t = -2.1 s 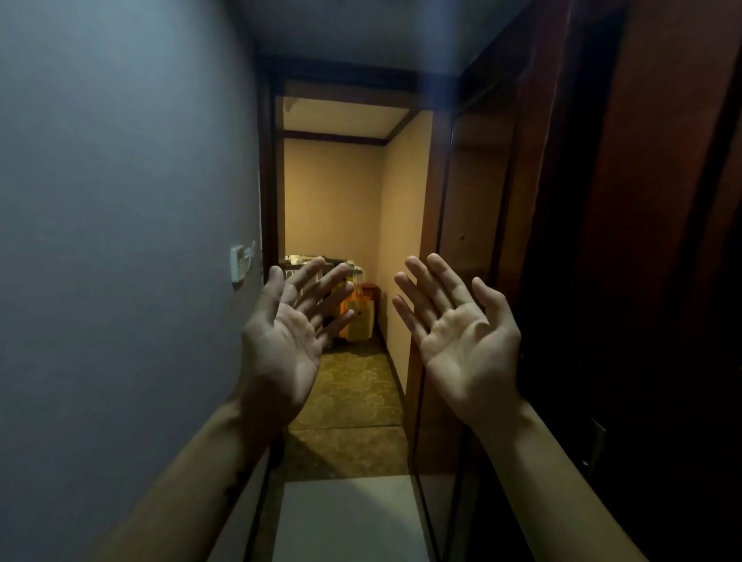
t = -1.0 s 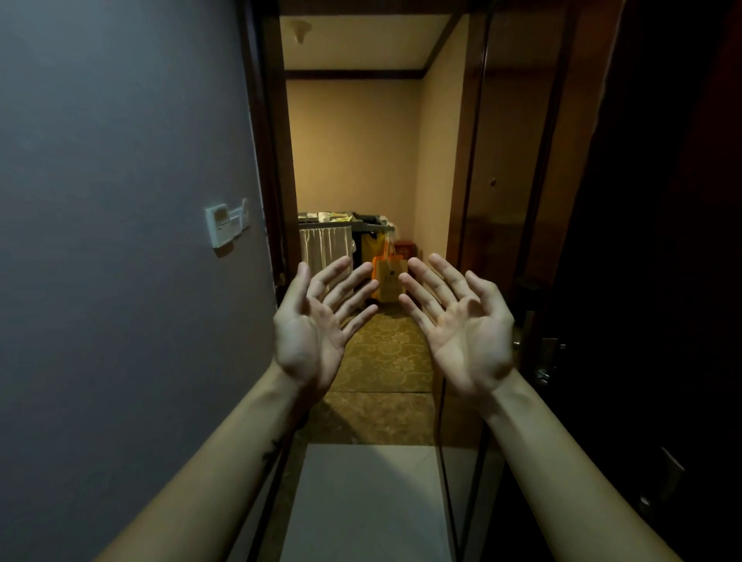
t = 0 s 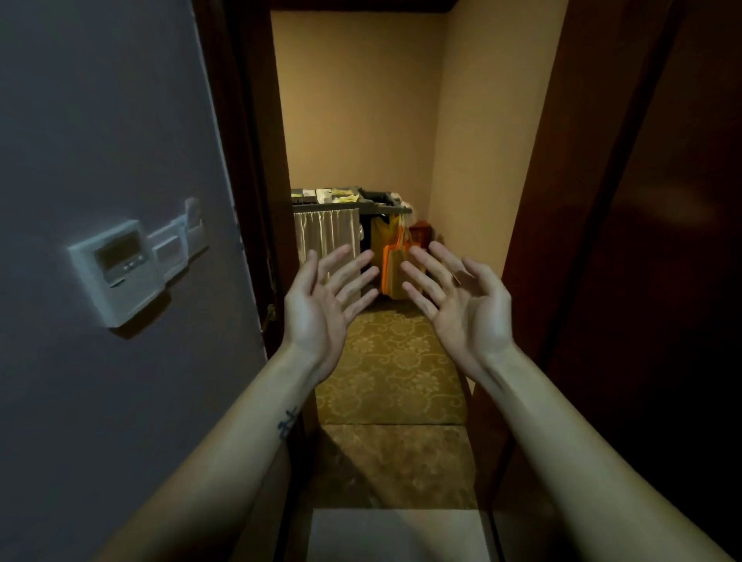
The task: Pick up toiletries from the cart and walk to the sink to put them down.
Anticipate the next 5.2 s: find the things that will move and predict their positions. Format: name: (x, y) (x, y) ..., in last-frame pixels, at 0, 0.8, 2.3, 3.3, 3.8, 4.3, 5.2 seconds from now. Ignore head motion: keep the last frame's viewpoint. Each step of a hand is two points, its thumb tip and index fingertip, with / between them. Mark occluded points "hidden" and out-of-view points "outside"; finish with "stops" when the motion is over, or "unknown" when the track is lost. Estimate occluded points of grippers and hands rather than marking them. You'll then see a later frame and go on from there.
left hand: (320, 252)/(356, 246) (367, 186)/(379, 188) (311, 161)/(317, 164) (302, 170)/(306, 172) (309, 180)/(311, 181) (313, 184)/(313, 185) (309, 182)/(307, 181)
right hand: (459, 258)/(428, 246) (423, 187)/(411, 186) (336, 162)/(330, 163) (319, 173)/(317, 173) (325, 184)/(324, 183) (320, 193)/(325, 190) (313, 179)/(312, 180)

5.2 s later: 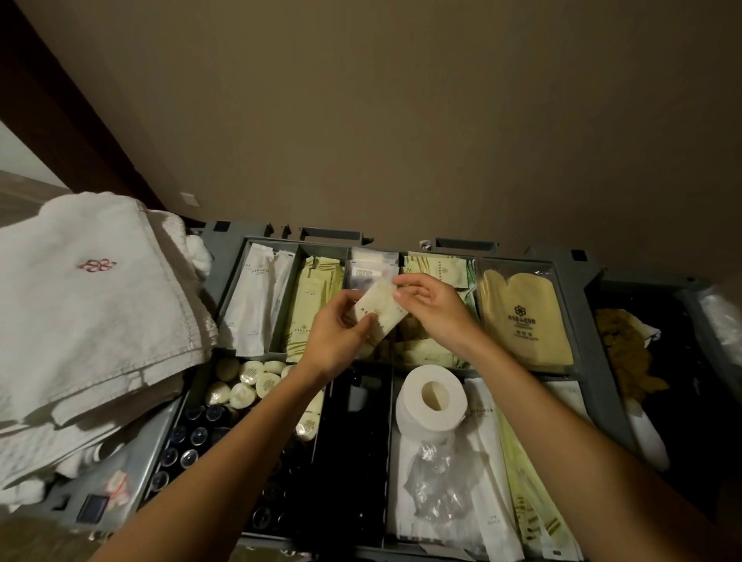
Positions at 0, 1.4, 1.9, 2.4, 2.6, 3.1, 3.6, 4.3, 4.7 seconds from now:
pale yellow-green sachet: (379, 308) (310, 320) (394, 361) outside outside hidden hidden hidden hidden
razor kit in translucent packet: (368, 277) (380, 325) (465, 394) outside outside hidden hidden hidden hidden
left hand: (370, 314)/(364, 301) (307, 327)/(308, 308) (383, 365)/(398, 343) outside outside unknown
right hand: (396, 296)/(392, 284) (365, 335)/(379, 307) (453, 403)/(457, 367) outside outside unknown

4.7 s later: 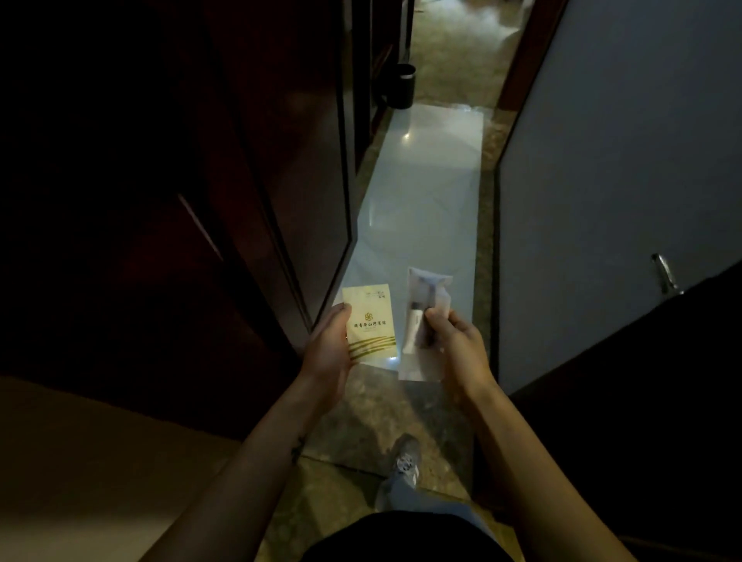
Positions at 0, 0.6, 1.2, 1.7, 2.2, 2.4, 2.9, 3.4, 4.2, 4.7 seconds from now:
pale yellow-green sachet: (370, 322) (427, 181) (431, 75) (459, 39) (475, 13) (475, 5) outside outside outside outside
razor kit in translucent packet: (424, 324) (470, 185) (465, 80) (486, 43) (499, 9) (496, 3) outside outside outside outside
left hand: (347, 312)/(366, 311) (412, 168)/(427, 174) (424, 69)/(432, 68) (455, 34)/(462, 32) (471, 7)/(475, 9) outside/(475, 2) outside outside outside outside
right hand: (431, 316)/(417, 318) (478, 174)/(470, 170) (468, 69)/(464, 68) (490, 34)/(488, 29) (501, 4)/outside outside outside outside outside outside

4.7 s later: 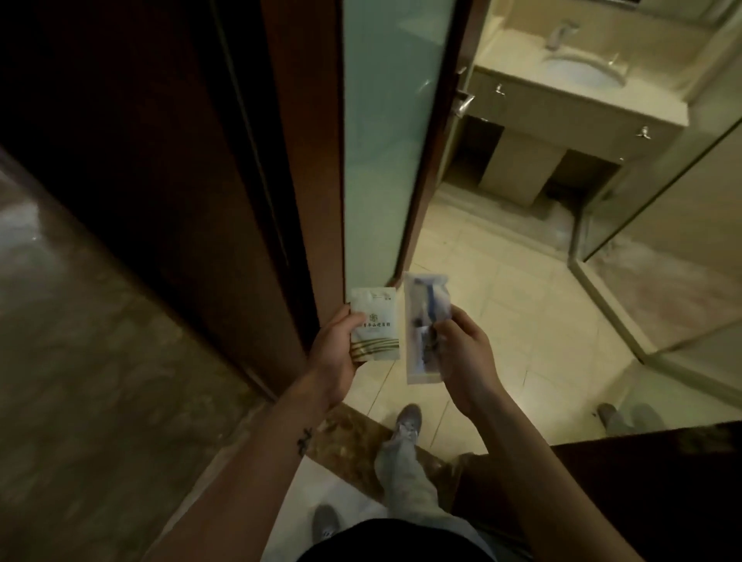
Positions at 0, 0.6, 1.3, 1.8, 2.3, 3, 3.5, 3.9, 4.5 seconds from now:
pale yellow-green sachet: (374, 323) (490, 205) (569, 131) (591, 97) (633, 66) (645, 52) (653, 35) (652, 45) (646, 55)
razor kit in translucent packet: (427, 328) (541, 206) (604, 135) (625, 100) (658, 68) (665, 54) (672, 43) (667, 51) (663, 54)
left hand: (369, 314)/(379, 304) (483, 186)/(496, 193) (554, 111)/(569, 124) (584, 77)/(596, 92) (622, 51)/(636, 61) (637, 38)/(646, 50) (647, 31)/(655, 35) (646, 45)/(649, 45) (642, 55)/(640, 53)
right hand: (442, 323)/(427, 307) (558, 204)/(547, 191) (608, 142)/(608, 131) (630, 103)/(633, 98) (659, 75)/(659, 67) (669, 56)/(668, 55) (674, 46)/(671, 47) (669, 54)/(667, 55) (666, 57)/(667, 57)

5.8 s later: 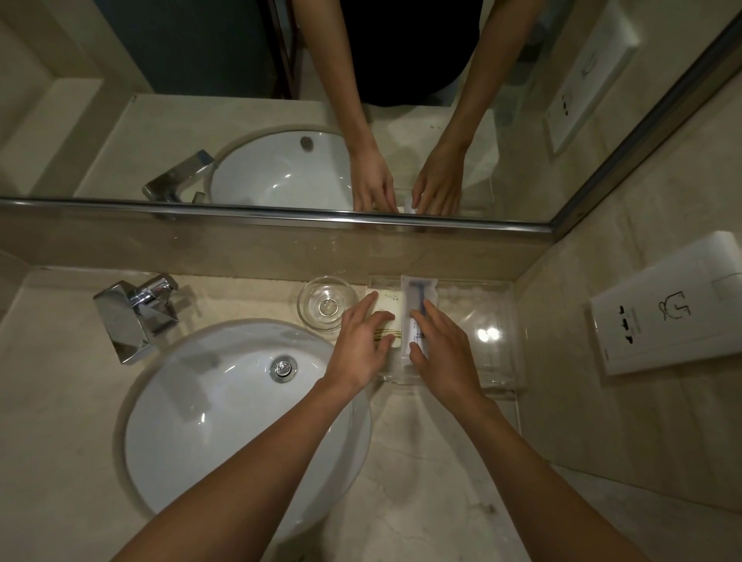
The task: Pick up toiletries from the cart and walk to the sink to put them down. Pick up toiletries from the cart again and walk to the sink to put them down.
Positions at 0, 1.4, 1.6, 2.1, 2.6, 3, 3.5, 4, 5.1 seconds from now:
pale yellow-green sachet: (386, 317) (355, 349) (355, 349) (355, 349) hidden hidden hidden hidden hidden
razor kit in translucent packet: (416, 315) (393, 356) (393, 356) (393, 356) hidden hidden hidden hidden hidden
left hand: (387, 334)/(390, 315) (339, 538)/(362, 503) outside outside unknown
right hand: (414, 343)/(414, 310) (378, 559)/(395, 508) outside outside unknown

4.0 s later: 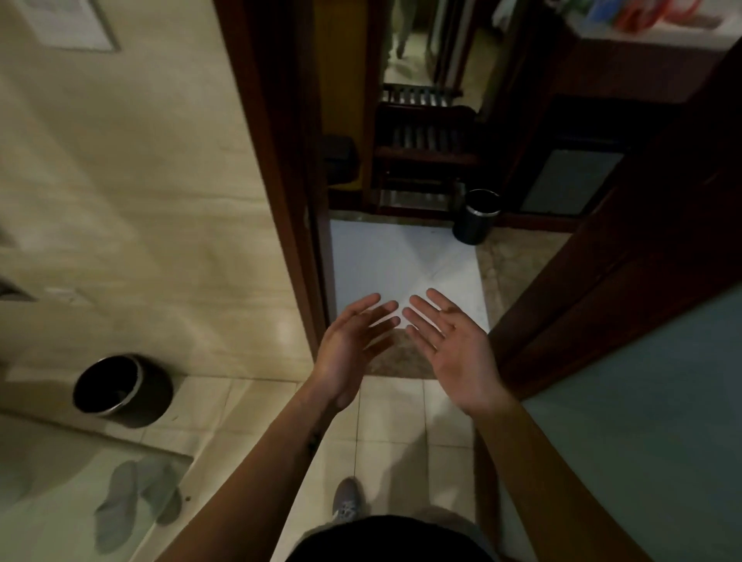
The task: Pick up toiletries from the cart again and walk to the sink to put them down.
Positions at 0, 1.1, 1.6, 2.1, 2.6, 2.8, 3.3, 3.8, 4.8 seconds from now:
left hand: (375, 306)/(384, 293) (453, 130)/(456, 120) (401, 76)/(402, 70) (318, 48)/(313, 42) (237, 28)/(230, 25) (195, 28)/(184, 24) (84, 36)/(72, 35) outside outside
right hand: (441, 306)/(425, 294) (499, 116)/(484, 118) (433, 67)/(425, 66) (345, 31)/(337, 29) (250, 7)/(240, 4) outside/(194, 0) (99, 12)/(87, 12) outside outside

